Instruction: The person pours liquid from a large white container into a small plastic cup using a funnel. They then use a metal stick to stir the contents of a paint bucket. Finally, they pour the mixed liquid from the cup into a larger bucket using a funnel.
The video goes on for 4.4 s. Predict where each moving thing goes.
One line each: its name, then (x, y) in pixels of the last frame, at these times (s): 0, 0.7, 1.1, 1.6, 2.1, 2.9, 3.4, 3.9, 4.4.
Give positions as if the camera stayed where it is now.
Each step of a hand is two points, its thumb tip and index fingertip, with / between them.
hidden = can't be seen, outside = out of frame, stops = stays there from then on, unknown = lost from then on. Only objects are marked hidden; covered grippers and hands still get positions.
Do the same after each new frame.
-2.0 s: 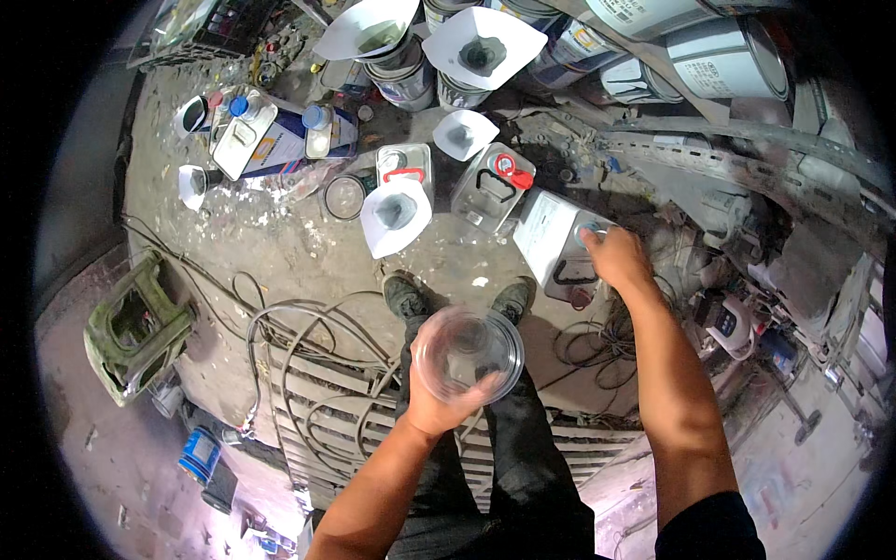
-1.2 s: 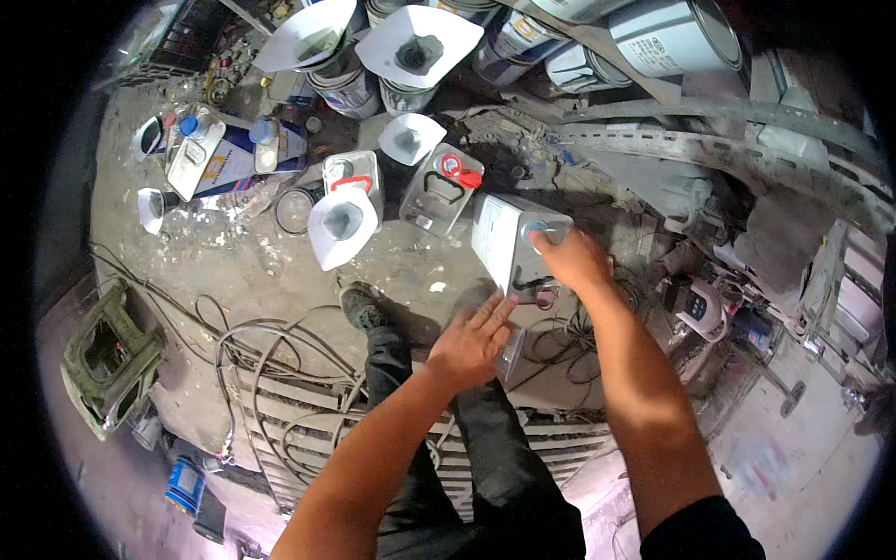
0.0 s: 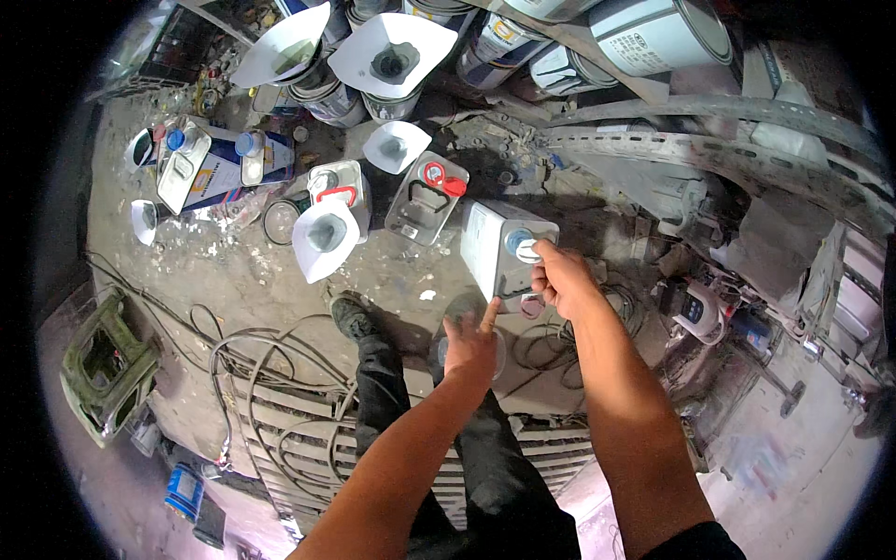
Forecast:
clear plastic mixing cup: (468, 353) (483, 356) (436, 361) (419, 306) (430, 233) stops
large white can with black handle: (504, 251) (501, 255) (501, 255) (501, 255) (510, 255) (527, 288) (507, 345) (514, 332) (522, 330)
small white spout cap: (528, 251) (491, 196) (462, 165) (454, 169) stops
left hand: (486, 353)/(487, 333) (476, 361)/(488, 331) (435, 383)/(429, 339) (427, 331)/(402, 285) (436, 253)/(412, 216) (414, 357)/(393, 325) (399, 429)/(363, 410) stops
right hand: (533, 242)/(534, 264) (492, 207)/(505, 190) (467, 176)/(468, 161) (544, 200)/(555, 180) (486, 306)/(541, 267) (545, 339)/(563, 281) (516, 351)/(501, 295) (493, 317)/(489, 269) (484, 302)/(490, 264)

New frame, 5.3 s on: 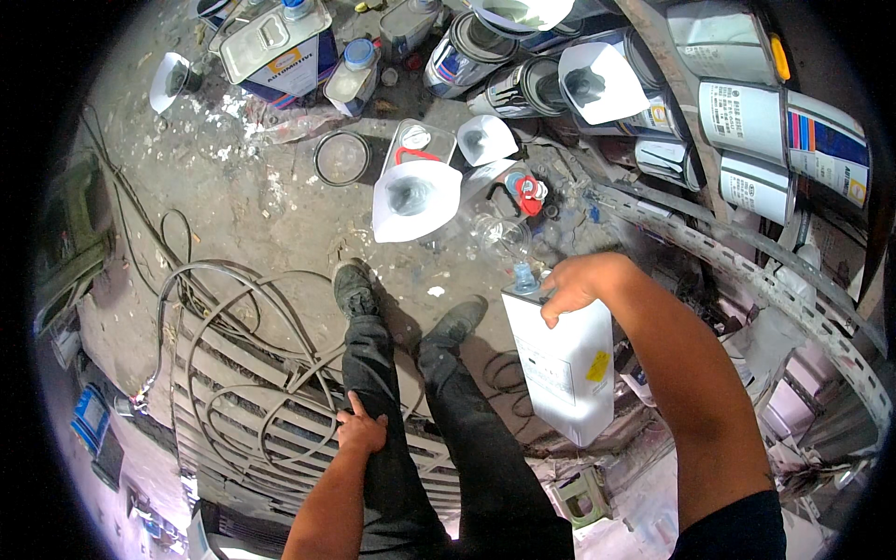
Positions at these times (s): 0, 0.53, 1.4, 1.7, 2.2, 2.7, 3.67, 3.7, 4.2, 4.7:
large white can with black handle: (563, 360) (562, 360) (561, 362) (560, 363) (553, 353) (540, 316) (563, 281) stops
left hand: (384, 419)/(346, 393) (385, 419)/(346, 394) (385, 418)/(346, 393) (386, 419)/(346, 394) (385, 419)/(347, 394) (383, 418)/(345, 393) (351, 415)/(320, 384) (350, 415)/(319, 385) (353, 436)/(324, 411) (293, 435)/(274, 408)
right hand: (552, 324)/(561, 300) (552, 324)/(562, 300) (552, 327)/(556, 295) (548, 326)/(557, 300) (557, 339)/(552, 295) (563, 358)/(565, 303) (543, 319)/(589, 298) (541, 319)/(588, 298) (539, 319)/(588, 298) (449, 349)/(452, 338)

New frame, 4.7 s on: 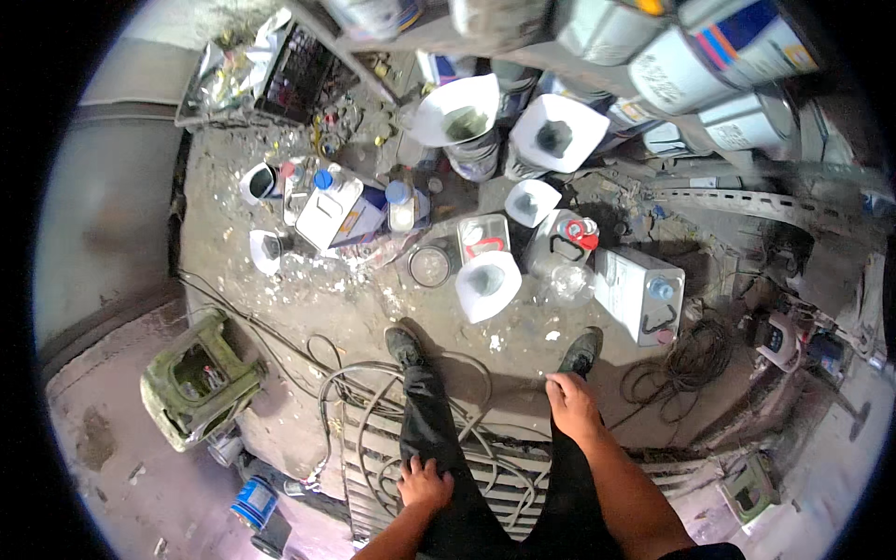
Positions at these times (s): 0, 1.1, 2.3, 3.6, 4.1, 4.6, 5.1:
white paper funnel in a cup: (487, 284) (501, 288) (842, 178) (394, 225) (383, 217) stops
metal can with red handle: (484, 238) (484, 238) (484, 238) (484, 238) (484, 238) (481, 244) (483, 291)
small white pull-ring cap: (472, 234) (472, 234) (472, 234) (472, 234) (472, 234) (472, 234) (478, 298)
left hand: (447, 476)/(430, 460) (402, 470)/(395, 459) (414, 456)/(401, 450) (397, 464)/(393, 457) (396, 465)/(392, 456) (394, 472)/(388, 463) (400, 467)/(394, 455)
right hand: (550, 385)/(552, 376) (514, 301)/(515, 295) (837, 211)/(826, 205) (425, 236)/(429, 232) (451, 253)/(457, 256) (471, 269)/(508, 235) (475, 329)/(501, 287)

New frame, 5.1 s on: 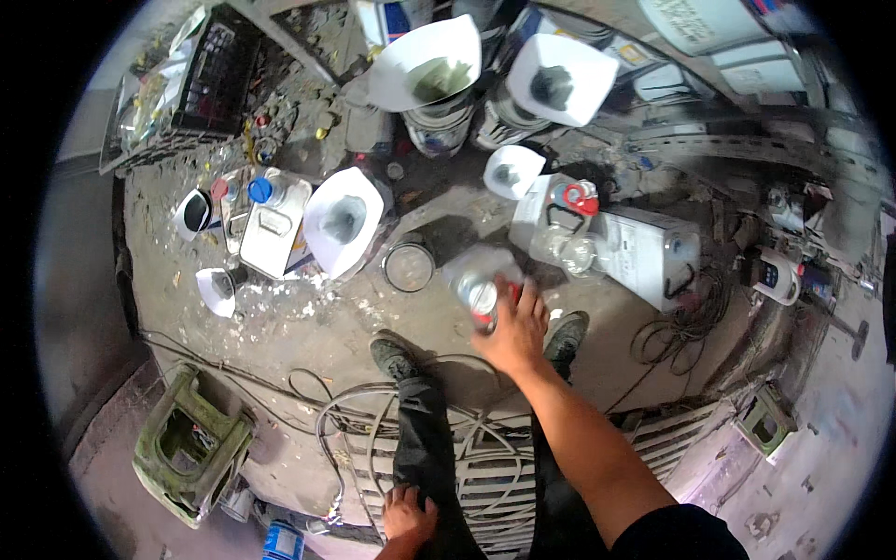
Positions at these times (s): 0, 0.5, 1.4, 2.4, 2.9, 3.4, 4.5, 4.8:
metal can with red handle: (484, 287) (516, 381) (569, 359) (604, 365) (622, 360) (635, 352) stops
small white pull-ring cap: (482, 297) (504, 402) (423, 320) (412, 269) stops
left hand: (430, 500)/(419, 488) (487, 434)/(504, 408) (417, 306)/(419, 318) (388, 271)/(391, 283) (427, 427)/(413, 414) (452, 468)/(407, 440) stops
right hand: (479, 331)/(502, 276) (511, 428)/(503, 378) (564, 403)/(571, 352) (605, 396)/(614, 342) (623, 381)/(626, 327) (626, 347)/(627, 304) (617, 342)/(623, 310) (617, 343)/(620, 309)

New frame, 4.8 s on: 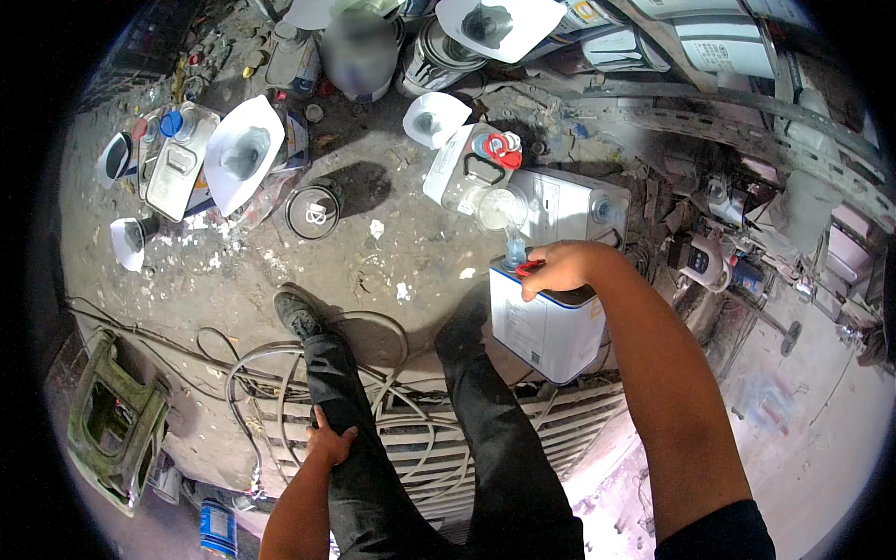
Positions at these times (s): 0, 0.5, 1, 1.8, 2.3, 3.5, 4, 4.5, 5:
metal can with red handle: (547, 318) (543, 318) (530, 314) (447, 282) (383, 208) stops
blue and white rectangular metal can: (181, 165) (181, 165) (181, 165) (181, 165) (181, 165) (178, 251) (375, 401) (510, 382) (504, 423)
blue plastic screw cap: (171, 123) (171, 123) (171, 123) (171, 123) (171, 123) (122, 262) (289, 471) (475, 381) (456, 447)
left hand: (356, 432)/(311, 405) (355, 432)/(311, 404) (354, 432)/(311, 404) (353, 434)/(311, 405) (351, 438)/(310, 411) (194, 286)/(138, 275) (306, 414)/(333, 418) (397, 451)/(371, 417) (416, 455)/(428, 430)
right hand: (531, 302)/(537, 268) (528, 305)/(535, 269) (524, 312)/(533, 267) (447, 320)/(469, 265) (368, 242)/(407, 192) (366, 380)/(376, 335) (348, 465)/(332, 451) (487, 430)/(519, 386) (490, 450)/(519, 421)

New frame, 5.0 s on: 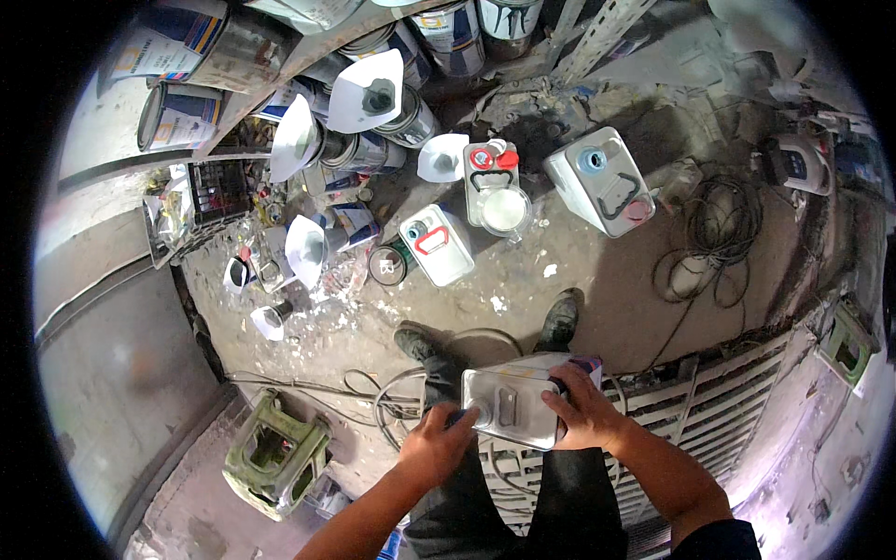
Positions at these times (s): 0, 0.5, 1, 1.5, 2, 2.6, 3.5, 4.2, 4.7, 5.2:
blue and white rectangular metal can: (524, 400) (527, 384) (532, 377) (552, 323) (550, 295) (550, 296) (548, 298) (548, 296) (548, 298) (539, 328)
blue plastic screw cap: (455, 417) (460, 394) (459, 387) (443, 387) (459, 411) (455, 422) (456, 422) (456, 422) (455, 423) (433, 383)
left hand: (465, 435)/(473, 413) (451, 385)/(455, 381) (466, 395)/(459, 384) (446, 387)/(458, 395) (464, 412)/(471, 409) (461, 422)/(468, 421) (462, 424)/(470, 423) (463, 424)/(470, 423) (461, 423)/(469, 422) (437, 386)/(441, 376)
right hand: (546, 433)/(544, 399) (548, 419)/(544, 382) (551, 414)/(548, 377) (566, 370)/(607, 310) (561, 306)/(602, 229) unknown

